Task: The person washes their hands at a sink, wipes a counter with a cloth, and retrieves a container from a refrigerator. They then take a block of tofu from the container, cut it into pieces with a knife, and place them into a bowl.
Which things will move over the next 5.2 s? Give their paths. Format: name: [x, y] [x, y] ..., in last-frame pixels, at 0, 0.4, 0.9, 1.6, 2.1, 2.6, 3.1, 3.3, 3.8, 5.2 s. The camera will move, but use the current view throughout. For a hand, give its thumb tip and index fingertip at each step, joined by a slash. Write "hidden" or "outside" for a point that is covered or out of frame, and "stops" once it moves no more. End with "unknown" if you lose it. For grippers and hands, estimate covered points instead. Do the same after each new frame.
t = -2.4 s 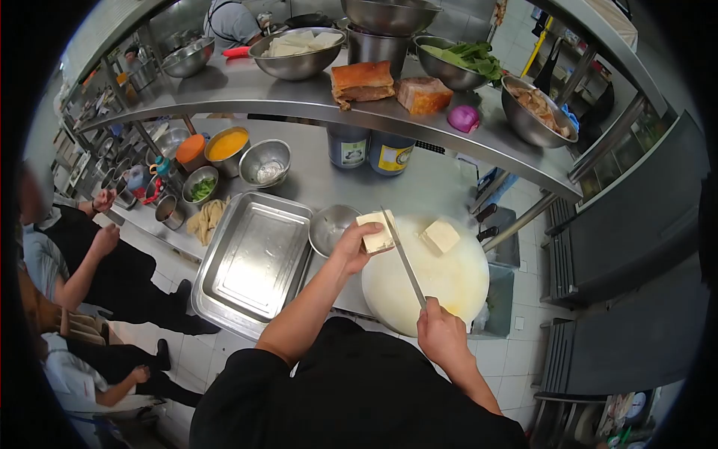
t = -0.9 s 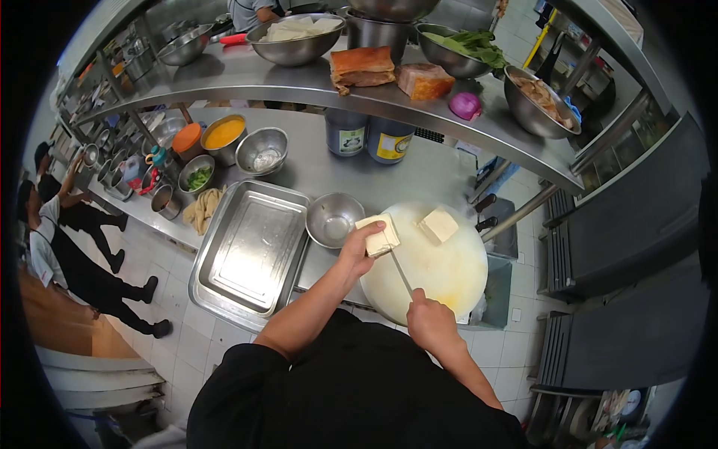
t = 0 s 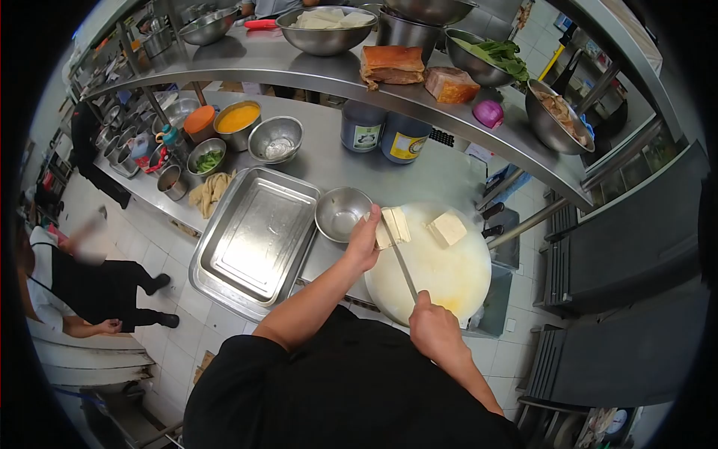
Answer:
red-handled kitchen knife: [404, 269] [403, 272] [414, 288] [404, 270] [421, 250] [409, 261] [395, 266] [395, 266] [382, 255] [432, 275]
white tofu block: [392, 227] [397, 229] [384, 218] [374, 230] [372, 231] [368, 236] [367, 230] [368, 231] [356, 217] [358, 209]
left hand: [370, 205]/[389, 211] [377, 206]/[396, 213] [372, 190]/[389, 204] [369, 209]/[395, 228] [368, 210]/[394, 226] [361, 214]/[386, 224] [359, 209]/[386, 218] [360, 211]/[387, 219] [335, 190]/[370, 202] [367, 188]/[350, 179]
right hand: [419, 314]/[425, 309] [414, 309]/[420, 301] [433, 327]/[437, 321] [419, 307]/[421, 294] [432, 288]/[436, 276] [419, 295]/[422, 283] [411, 303]/[413, 288] [408, 300]/[410, 287] [398, 282]/[402, 278] [431, 302]/[431, 306]

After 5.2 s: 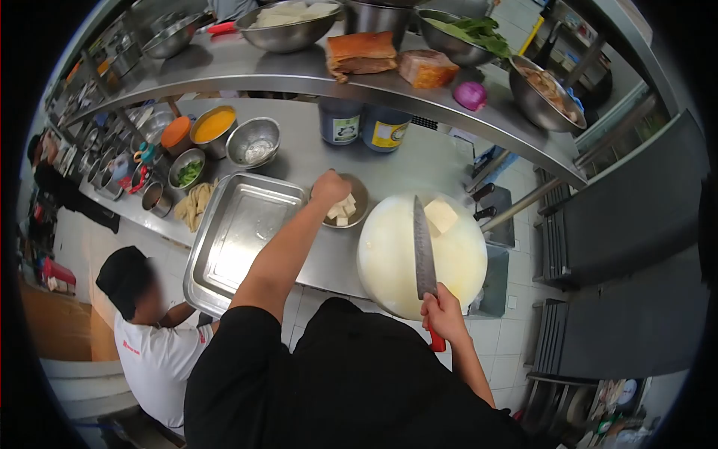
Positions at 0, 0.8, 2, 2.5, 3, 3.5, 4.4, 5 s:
red-handled kitchen knife: [425, 267] [395, 288] [450, 249] [431, 235] [419, 257] [424, 276] [417, 257] [409, 265]
white tofu block: [440, 216] [455, 224] [415, 213] [419, 211] [424, 214] [423, 219] [392, 220] [389, 227]
left hand: [350, 183]/[333, 175] [457, 234]/[445, 216] [388, 188]/[411, 197] [387, 186]/[417, 194] [385, 188]/[421, 194] [416, 204]/[424, 205] [389, 217]/[397, 205] [388, 218]/[397, 214]
right hand: [427, 295]/[427, 299] [412, 310]/[415, 309] [448, 291]/[451, 289] [433, 277]/[438, 272] [421, 293]/[428, 292] [430, 296]/[425, 300] [431, 303]/[437, 302] [422, 300]/[426, 297]

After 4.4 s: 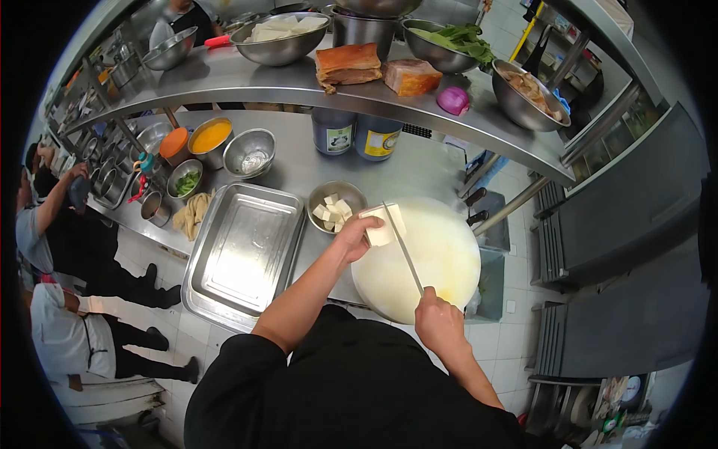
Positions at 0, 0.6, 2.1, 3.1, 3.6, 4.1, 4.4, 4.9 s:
red-handled kitchen knife: [408, 260] [401, 269] [389, 270] [407, 274] [391, 279] [369, 242] [358, 234] [360, 231]
white tofu block: [383, 224] [381, 232] [381, 232] [364, 233] [360, 245] [346, 211] [336, 204] [340, 200]
left hand: [381, 223]/[388, 211] [380, 223]/[389, 220] [358, 209]/[378, 215] [355, 201]/[381, 223] [355, 219]/[378, 236] [332, 179]/[359, 201] [310, 164]/[348, 194] [333, 157]/[331, 190]
right hand: [424, 305]/[430, 303] [415, 303]/[419, 299] [411, 310]/[415, 305] [427, 310]/[429, 301] [411, 309]/[412, 297] [386, 270]/[392, 266] [374, 254]/[379, 252] [366, 243]/[370, 249]

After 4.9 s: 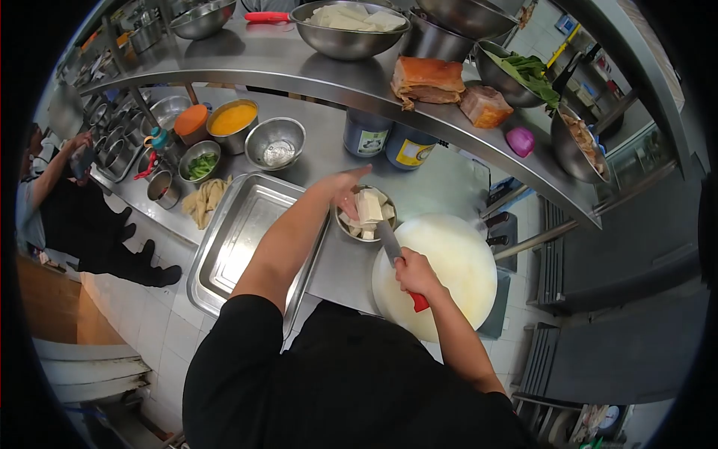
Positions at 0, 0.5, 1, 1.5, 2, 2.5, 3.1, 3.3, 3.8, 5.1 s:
red-handled kitchen knife: [393, 247] [454, 246] [455, 255] [461, 257] [457, 253] [453, 249] [453, 248] [439, 266] [505, 319] [418, 423]
white tofu block: [361, 230] [361, 230] [350, 238] [211, 80] [247, 17] [247, 17] [247, 17] [247, 17] hidden hidden
white tofu block: [369, 208] [369, 208] [350, 220] [214, 62] [255, 11] [255, 11] [255, 11] [255, 11] hidden hidden
small steel bowl: [367, 214] [367, 214] [349, 228] [211, 77] [253, 21] [253, 21] [253, 21] [253, 21] [253, 21] hidden
steel bowl with chopped greens: [203, 19] [203, 19] [203, 19] [203, 19] [203, 19] [199, 15] [176, 23] [173, 19] hidden hidden
left hand: [370, 164]/[361, 197] [351, 233]/[347, 244] [328, 242]/[332, 244] [155, 112]/[176, 123] [211, 17]/[219, 36] [197, 33]/[183, 27] [166, 41]/[155, 36] [156, 56]/[135, 44] [364, 287]/[368, 269] outside
right hand: [398, 259]/[400, 266] [451, 276]/[459, 262] [450, 289]/[462, 268] [451, 287]/[463, 268] unknown

